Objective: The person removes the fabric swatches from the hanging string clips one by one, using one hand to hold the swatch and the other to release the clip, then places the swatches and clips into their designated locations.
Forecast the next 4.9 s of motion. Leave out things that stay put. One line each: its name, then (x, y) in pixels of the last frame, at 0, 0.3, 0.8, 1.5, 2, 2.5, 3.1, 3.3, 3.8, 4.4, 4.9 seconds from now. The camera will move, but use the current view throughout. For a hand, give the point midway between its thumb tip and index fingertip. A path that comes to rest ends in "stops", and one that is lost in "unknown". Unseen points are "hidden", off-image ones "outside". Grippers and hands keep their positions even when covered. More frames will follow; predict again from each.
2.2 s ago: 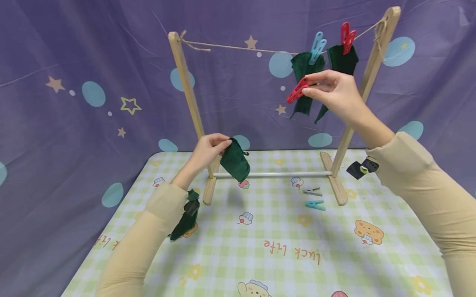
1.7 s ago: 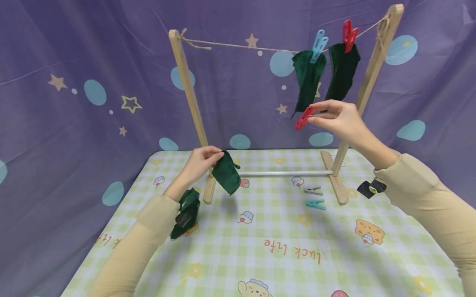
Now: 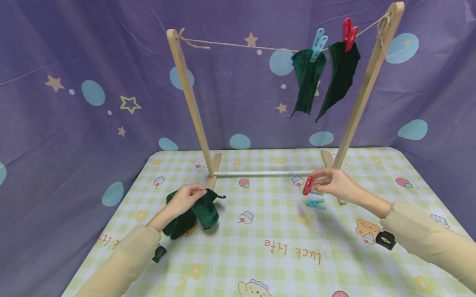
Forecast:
dark green fabric swatch: (206, 210) (206, 214) (206, 222) (205, 227) stops
red clothespin: (308, 186) (310, 191) (313, 199) (316, 207) (318, 212) (320, 216) stops
left hand: (201, 191) (201, 196) (200, 204) (195, 215) (193, 218) (191, 221) (190, 221) (188, 218) (191, 199) (203, 174) (221, 154)
right hand: (307, 183) (308, 189) (311, 197) (317, 203) (319, 209) (322, 214) (323, 216) (324, 212) (326, 186) (331, 156) (332, 134)

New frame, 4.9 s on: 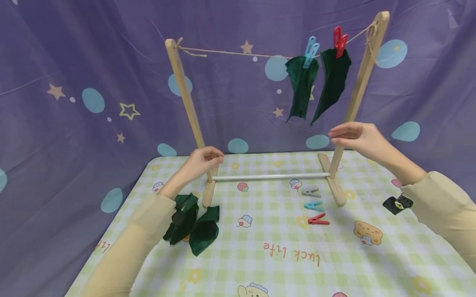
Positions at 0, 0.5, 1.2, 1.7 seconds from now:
left hand: (219, 158) (236, 139) (262, 114) (281, 102)
right hand: (326, 136) (322, 112) (319, 73) (316, 55)

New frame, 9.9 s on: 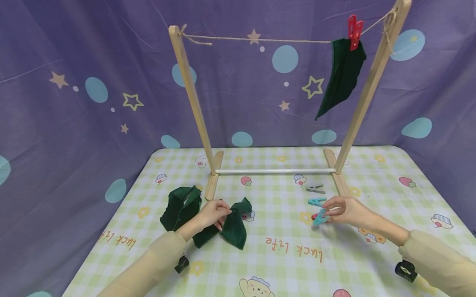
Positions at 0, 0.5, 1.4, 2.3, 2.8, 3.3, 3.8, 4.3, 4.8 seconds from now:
light blue clothespin: (321, 218) (322, 222) (324, 227) stops
left hand: (225, 212) (220, 216) (216, 220) (213, 220) (212, 210) (220, 188) (241, 163) (259, 142) (279, 123)
right hand: (320, 213) (323, 219) (327, 226) (329, 223) (332, 207) (338, 178) (339, 148) (352, 108) (361, 67)

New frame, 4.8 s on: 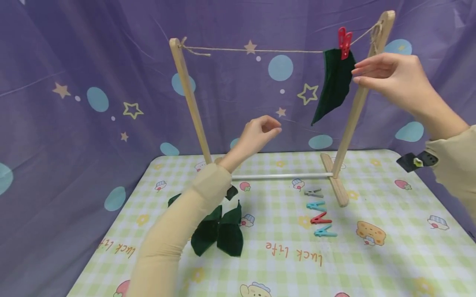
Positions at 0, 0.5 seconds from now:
left hand: (276, 128) (293, 112)
right hand: (351, 75) (354, 43)

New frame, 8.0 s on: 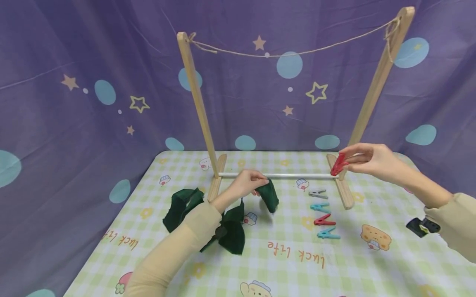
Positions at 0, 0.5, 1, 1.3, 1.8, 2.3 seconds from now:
dark green fabric swatch: (269, 195) (263, 211) (259, 218) (258, 223) (258, 227) (258, 230)
red clothespin: (338, 164) (331, 191) (327, 220) (331, 234) (331, 242) (332, 245)
left hand: (263, 181) (256, 202) (251, 220) (248, 232) (248, 242) (248, 247)
right hand: (336, 161) (333, 190) (332, 217) (333, 231) (331, 239) (333, 244)

